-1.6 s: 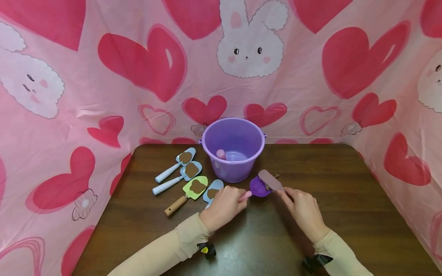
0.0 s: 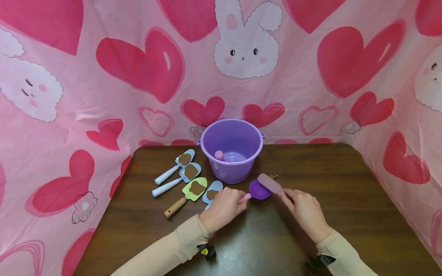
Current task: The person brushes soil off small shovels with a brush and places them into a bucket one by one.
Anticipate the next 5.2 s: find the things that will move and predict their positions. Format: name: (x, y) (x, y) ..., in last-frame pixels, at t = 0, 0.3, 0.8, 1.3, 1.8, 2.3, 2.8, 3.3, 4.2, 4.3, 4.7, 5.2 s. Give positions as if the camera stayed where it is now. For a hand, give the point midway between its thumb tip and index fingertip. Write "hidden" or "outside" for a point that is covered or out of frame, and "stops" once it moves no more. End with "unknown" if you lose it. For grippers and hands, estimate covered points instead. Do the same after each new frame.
pink scrub brush: (275, 187) (279, 182) (279, 184) (283, 187) (278, 196) (273, 200) (280, 194) (277, 196) (277, 196) (274, 197) (285, 190) (276, 199)
right hand: (281, 196) (285, 193) (287, 194) (293, 198) (281, 203) (277, 207) (284, 202) (281, 204) (282, 204) (279, 206) (289, 201) (281, 206)

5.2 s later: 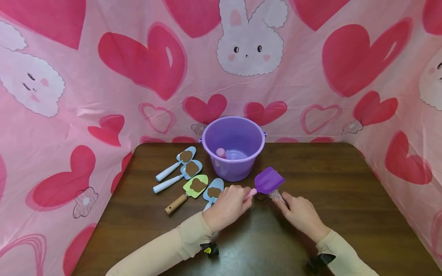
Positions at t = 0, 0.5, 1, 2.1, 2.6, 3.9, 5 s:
pink scrub brush: (277, 198) (287, 189) (284, 191) (285, 191) (280, 196) (277, 196) (279, 193)
purple shovel with pink handle: (258, 189) (258, 189) (258, 188) (238, 149) (234, 151) (222, 152) (222, 152)
left hand: (249, 202) (249, 203) (249, 201) (229, 160) (234, 153) (212, 201) (202, 214)
right hand: (282, 204) (290, 199) (287, 201) (290, 206) (291, 207) (289, 207) (291, 203)

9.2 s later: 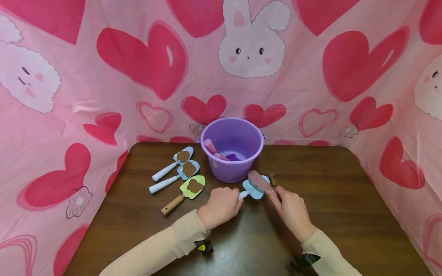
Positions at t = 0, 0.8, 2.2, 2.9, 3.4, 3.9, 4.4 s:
pink scrub brush: (263, 185) (265, 186) (265, 185) (274, 182) (276, 194) (267, 201) (273, 195)
right hand: (272, 198) (274, 198) (275, 198) (282, 195) (281, 206) (270, 211) (276, 207)

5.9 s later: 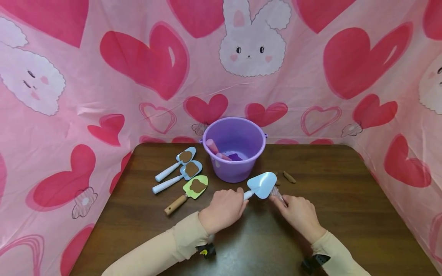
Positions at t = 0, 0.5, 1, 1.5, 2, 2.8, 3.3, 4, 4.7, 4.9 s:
pink scrub brush: (278, 195) (280, 191) (279, 193) (284, 186) (278, 197) (284, 188) (280, 195) (277, 199) (273, 200) (272, 200)
light blue trowel with white handle: (252, 192) (252, 192) (253, 189) (252, 193) (253, 192) (246, 178) (234, 153) (232, 153) (236, 157) (236, 157)
left hand: (242, 203) (243, 203) (244, 201) (243, 204) (245, 203) (235, 189) (227, 163) (233, 153) (218, 170) (204, 184)
right hand: (280, 207) (285, 204) (283, 205) (289, 203) (283, 209) (293, 205) (289, 211) (286, 214) (285, 210) (285, 210)

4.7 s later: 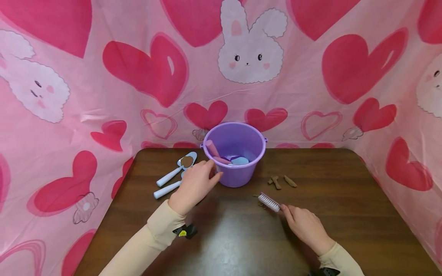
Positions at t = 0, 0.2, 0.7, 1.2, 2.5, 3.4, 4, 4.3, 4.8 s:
pink scrub brush: (273, 205) (272, 205) (271, 205) (271, 205) (274, 197) (265, 194) (263, 194) (266, 192) (268, 188)
green trowel with wooden handle: (188, 200) (188, 200) (189, 199) (190, 199) (216, 206) (241, 197) (242, 196) stops
left hand: (218, 175) (204, 189) (184, 206) (182, 206) (210, 213) (240, 206) (241, 206) stops
right hand: (285, 216) (285, 215) (282, 214) (284, 214) (284, 210) (276, 209) (273, 209) (276, 207) (277, 203)

